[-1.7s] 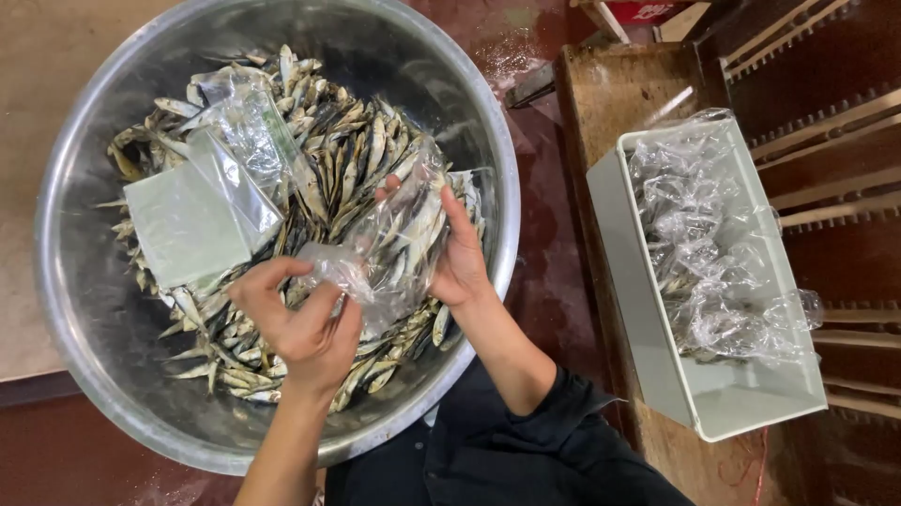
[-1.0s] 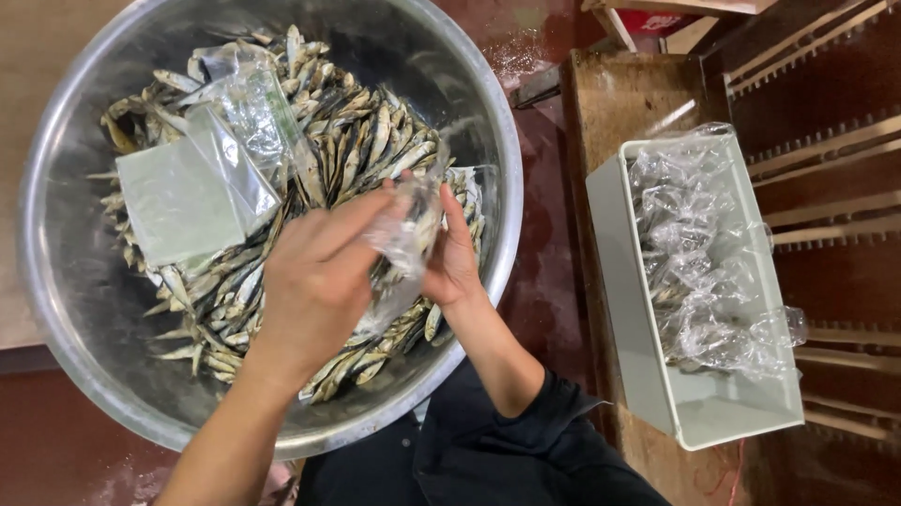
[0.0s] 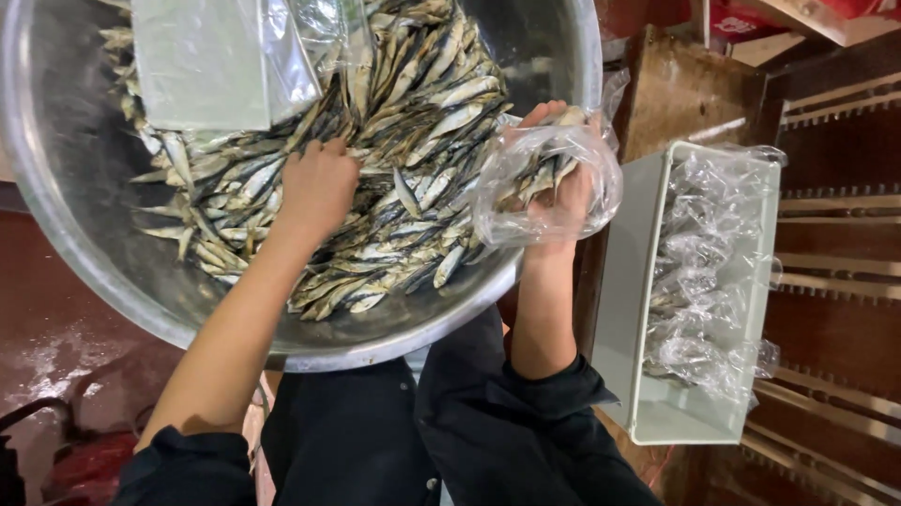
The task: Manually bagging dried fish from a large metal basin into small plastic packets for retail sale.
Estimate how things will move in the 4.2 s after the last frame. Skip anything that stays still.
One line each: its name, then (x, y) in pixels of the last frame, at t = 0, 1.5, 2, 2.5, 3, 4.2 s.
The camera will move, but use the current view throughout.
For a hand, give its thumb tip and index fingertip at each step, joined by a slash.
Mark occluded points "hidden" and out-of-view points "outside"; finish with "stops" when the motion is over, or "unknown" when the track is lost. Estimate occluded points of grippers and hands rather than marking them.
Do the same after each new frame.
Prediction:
clear plastic bag of dried fish: (549, 176) (627, 201) (638, 207) (642, 206) (597, 183) (473, 161)
small dried fish: hidden hidden hidden hidden (402, 136) (446, 192)
left hand: (338, 180)/(343, 180) (474, 244)/(497, 190) (473, 205)/(489, 181) (422, 181)/(402, 112) (379, 156)/(379, 159) (396, 205)/(381, 188)
right hand: (605, 125)/(581, 108) (644, 194)/(669, 150) (672, 193)/(665, 155) (685, 171)/(667, 149) (631, 163)/(638, 122) (599, 135)/(552, 104)

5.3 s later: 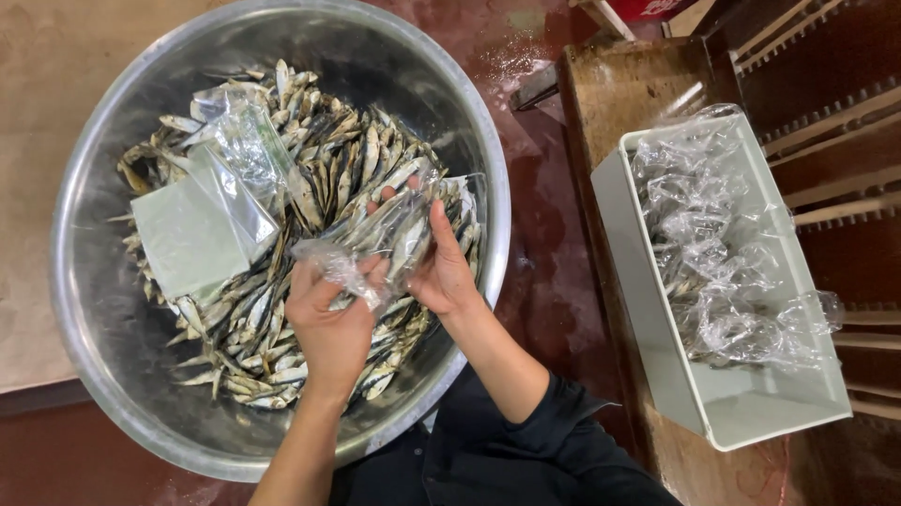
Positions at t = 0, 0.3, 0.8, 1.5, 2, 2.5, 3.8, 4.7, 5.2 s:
clear plastic bag of dried fish: (380, 242) (388, 253) (400, 235) (378, 245) (383, 240) (375, 252) (371, 271) stops
small dried fish: hidden hidden hidden hidden hidden hidden hidden (307, 267) (359, 300)
left hand: (387, 260)/(373, 251) (344, 269)/(336, 267) (368, 234)/(377, 231) (368, 251)/(369, 258) (351, 283)/(339, 296) (304, 321)/(296, 330) (329, 241)/(329, 241) (316, 276)/(309, 275) (348, 317)/(342, 312)
right hand: (437, 203)/(408, 178) (445, 193)/(406, 183) (417, 201)/(446, 159) (393, 246)/(377, 264) (412, 222)/(388, 207) (401, 246)/(385, 229) (393, 267)/(378, 250) (397, 269)/(382, 249) (392, 278)/(374, 260)

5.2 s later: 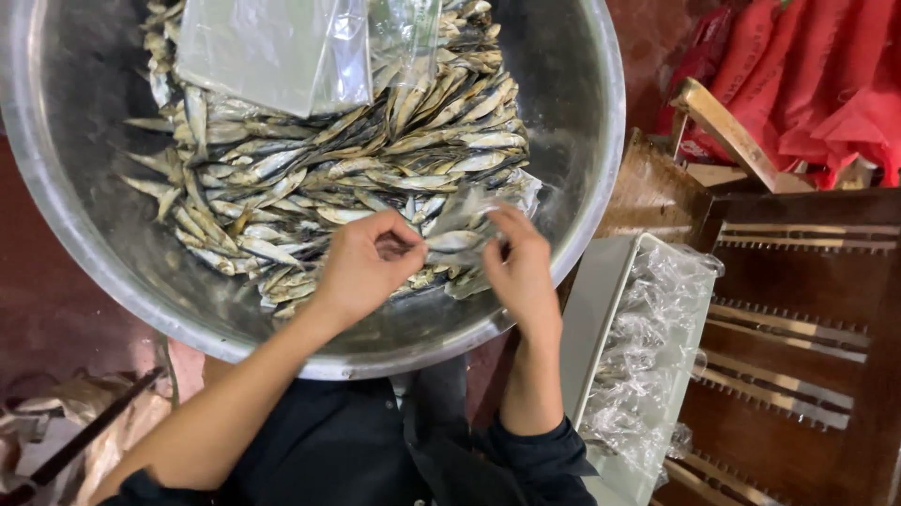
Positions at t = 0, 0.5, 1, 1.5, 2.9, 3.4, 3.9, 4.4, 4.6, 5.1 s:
clear plastic bag of dried fish: (469, 225) (413, 219) (501, 226) (504, 231) (490, 231) (516, 228) (504, 233) (495, 231) (498, 238) (491, 238)
left hand: (429, 250)/(423, 241) (427, 243)/(430, 247) (430, 171)/(445, 161) (406, 193)/(400, 187) (470, 241)/(469, 230) (397, 187)/(400, 182) (395, 186)/(395, 185) (465, 231)/(478, 239) (482, 227)/(472, 242) (478, 222)/(470, 227)
right hand: (492, 243)/(484, 215) (437, 258)/(424, 234) (535, 243)/(525, 209) (545, 249)/(530, 213) (516, 251)/(503, 212) (559, 252)/(565, 216) (542, 254)/(542, 214) (530, 245)/(522, 205) (521, 249)/(513, 210) (509, 259)/(499, 219)

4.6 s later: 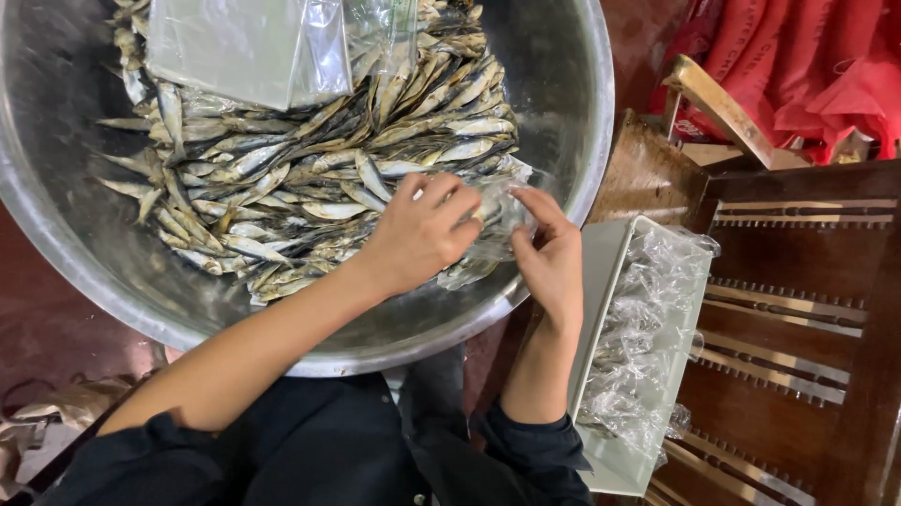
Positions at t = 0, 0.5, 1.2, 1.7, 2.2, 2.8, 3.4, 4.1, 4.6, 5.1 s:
clear plastic bag of dried fish: (493, 221) (487, 222) (488, 217) (490, 221) (491, 229) (500, 235) (483, 240) (492, 224) (498, 226) (498, 237)
left hand: (476, 210)/(466, 226) (473, 206)/(464, 211) (398, 195)/(398, 197) (392, 188)/(389, 185) (475, 228)/(468, 238) (495, 223)/(483, 232) (486, 187)/(490, 200) (417, 165)/(415, 164) (481, 234)/(478, 237) (495, 210)/(483, 220)
right hand: (517, 232)/(507, 192) (505, 242)/(494, 202) (527, 238)/(520, 195) (530, 242)/(521, 197) (523, 245)/(515, 205) (514, 250)/(501, 208) (528, 257)/(493, 238) (530, 248)/(525, 199) (524, 246)/(514, 199) (518, 253)/(503, 209)

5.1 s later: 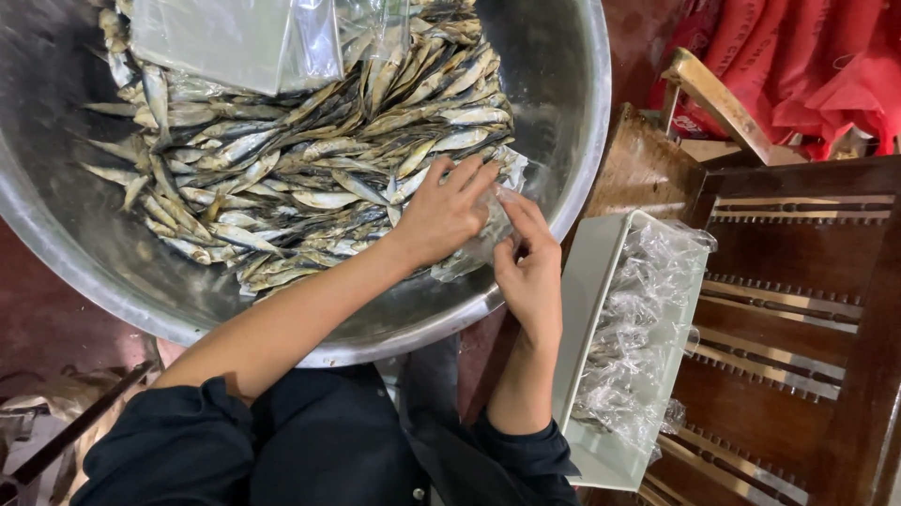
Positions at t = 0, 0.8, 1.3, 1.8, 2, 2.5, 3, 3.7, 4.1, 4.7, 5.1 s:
clear plastic bag of dried fish: (490, 225) (492, 223) (484, 221) (495, 208) (498, 186) (510, 183) (516, 202) (495, 226) (486, 213) (484, 235) (492, 239)
small dried fish: hidden hidden hidden hidden hidden hidden hidden hidden (336, 149) (412, 210) hidden
left hand: (487, 198)/(475, 209) (477, 207)/(482, 213) (377, 193)/(382, 192) (389, 179)/(386, 176) (420, 134)/(412, 137) (492, 206)/(486, 206) (505, 221)/(495, 224) (423, 136)/(436, 120) (346, 194)/(347, 195) (391, 205)/(397, 207) (476, 246)/(477, 243)
right hand: (510, 242)/(495, 196) (516, 246)/(502, 192) (536, 236)/(527, 190) (538, 226)/(534, 176) (538, 203)/(531, 147) (537, 210)/(525, 149) (528, 220)/(514, 166) (543, 231)/(516, 197) (542, 228)/(524, 193) (530, 255)/(508, 223) (522, 254)/(498, 214)

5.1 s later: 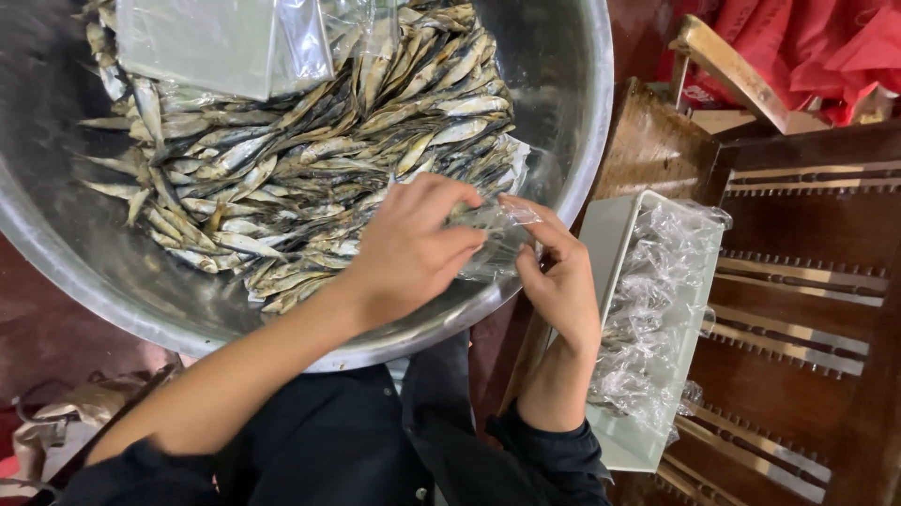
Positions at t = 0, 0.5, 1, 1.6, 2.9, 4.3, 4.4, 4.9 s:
left hand: (476, 244)/(477, 242) (487, 224)/(482, 225) (498, 258)/(495, 253) (400, 172)/(380, 173) (473, 250)/(469, 250) (474, 219)/(472, 213) (482, 216)/(482, 210) (443, 248)/(464, 217)
right hand: (525, 249)/(498, 210) (519, 255)/(494, 212) (524, 253)/(509, 209) (533, 255)/(522, 220) (511, 252)/(494, 210) (504, 257)/(483, 229) (501, 255)/(487, 235) (529, 237)/(499, 208)

